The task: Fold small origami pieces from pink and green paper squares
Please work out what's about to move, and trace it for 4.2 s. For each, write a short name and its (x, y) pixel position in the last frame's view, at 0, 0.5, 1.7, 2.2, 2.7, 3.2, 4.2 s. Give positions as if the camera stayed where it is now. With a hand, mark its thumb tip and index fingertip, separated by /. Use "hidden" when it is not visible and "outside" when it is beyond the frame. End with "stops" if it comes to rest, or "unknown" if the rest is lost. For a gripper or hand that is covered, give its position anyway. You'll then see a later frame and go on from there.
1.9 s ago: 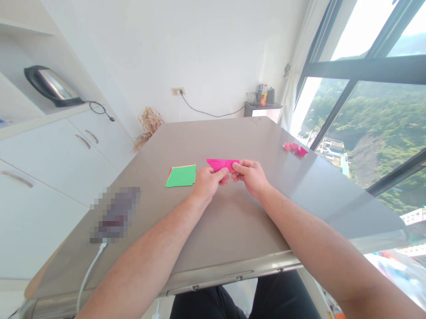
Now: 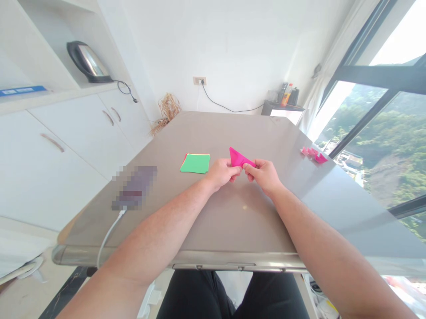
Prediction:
right hand: (244, 166)/(247, 172) (245, 167)/(250, 173) (244, 170)/(250, 174) (245, 169)/(247, 171) (246, 168)/(249, 172) (246, 165)/(246, 163) (242, 166)/(246, 159)

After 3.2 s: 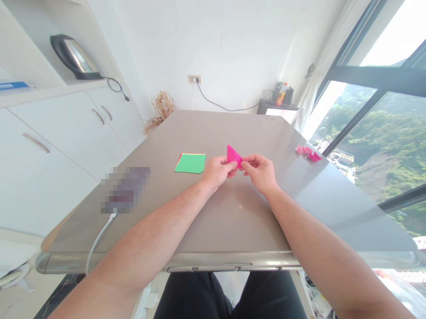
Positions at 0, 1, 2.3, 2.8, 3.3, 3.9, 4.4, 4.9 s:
folded bright pink paper: (234, 156) (234, 155) (222, 146) (232, 153) (240, 154) (240, 154) (241, 154) (237, 162)
left hand: (238, 163)/(238, 166) (238, 162)/(238, 164) (223, 150)/(224, 153) (234, 158)/(234, 162) (240, 168)/(237, 171) (239, 164)/(235, 168) (239, 163)/(233, 169) (238, 165)/(237, 164)
right hand: (242, 164)/(242, 163) (237, 165)/(242, 159) (249, 156)/(251, 160) (239, 164)/(245, 170) (242, 162)/(246, 167) (240, 163)/(243, 168) (242, 164)/(244, 168) (241, 167)/(240, 164)

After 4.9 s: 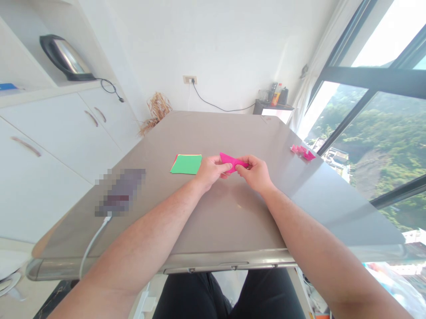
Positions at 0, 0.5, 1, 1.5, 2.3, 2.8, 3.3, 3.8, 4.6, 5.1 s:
folded bright pink paper: (232, 162) (230, 163) (231, 164) (234, 168) (233, 166) (235, 181) (235, 188) (237, 192) (235, 181) (233, 168)
left hand: (234, 165)/(233, 164) (238, 164)/(237, 166) (238, 165)/(237, 166) (238, 169)/(239, 171) (237, 167)/(236, 164) (233, 174)/(231, 174) (228, 183)/(228, 184) (231, 188)/(231, 187) (234, 178)/(233, 169) (240, 172)/(239, 170)
right hand: (237, 167)/(236, 164) (238, 164)/(232, 158) (240, 165)/(233, 162) (237, 167)/(238, 169) (236, 167)/(238, 166) (237, 176)/(238, 177) (241, 182)/(240, 184) (243, 187)/(241, 189) (239, 178)/(240, 179) (236, 167)/(237, 168)

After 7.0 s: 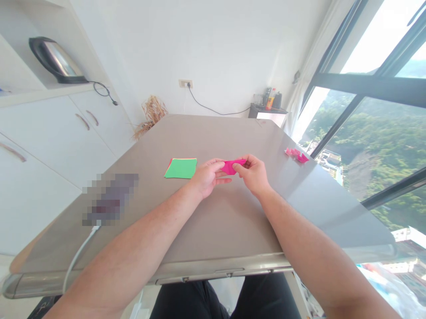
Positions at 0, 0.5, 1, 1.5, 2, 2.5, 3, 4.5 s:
left hand: (226, 164)/(227, 164) (227, 167)/(229, 166) (231, 167)/(230, 169) (233, 170)/(229, 169) (232, 166)/(228, 168) (232, 167)/(228, 167) (231, 162)/(230, 167) (230, 169)/(231, 166)

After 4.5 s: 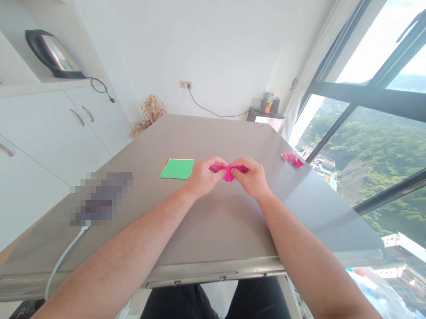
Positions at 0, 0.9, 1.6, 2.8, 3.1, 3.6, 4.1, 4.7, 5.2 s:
folded bright pink paper: (228, 173) (223, 164) (222, 163) (225, 170) (226, 171) (224, 171) (221, 170) (219, 168) (219, 166)

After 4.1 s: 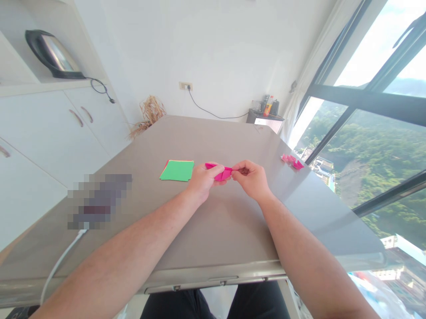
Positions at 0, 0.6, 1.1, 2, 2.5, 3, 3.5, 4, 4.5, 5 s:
left hand: (226, 169)/(223, 169) (229, 173)/(226, 167) (228, 170)/(224, 164) (228, 168)/(223, 161) (225, 165)/(224, 160) (228, 168)/(224, 160) (227, 168)/(224, 160) (226, 169)/(222, 157) (226, 168)/(224, 158) (227, 165)/(227, 166)

